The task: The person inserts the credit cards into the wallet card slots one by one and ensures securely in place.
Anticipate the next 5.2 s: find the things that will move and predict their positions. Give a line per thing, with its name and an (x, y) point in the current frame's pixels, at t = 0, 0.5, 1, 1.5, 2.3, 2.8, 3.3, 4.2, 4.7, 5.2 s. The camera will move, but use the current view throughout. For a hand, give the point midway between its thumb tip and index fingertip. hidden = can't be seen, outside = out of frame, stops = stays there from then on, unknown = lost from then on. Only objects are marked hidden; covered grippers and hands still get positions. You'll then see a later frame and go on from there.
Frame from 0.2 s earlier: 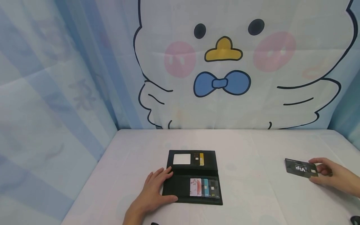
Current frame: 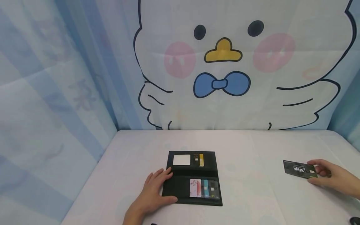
black VIP card: (300, 169) (292, 165) (268, 159) (246, 156) (222, 159) (216, 160) stops
right hand: (307, 171) (298, 165) (275, 160) (251, 158) (228, 159) (222, 159) stops

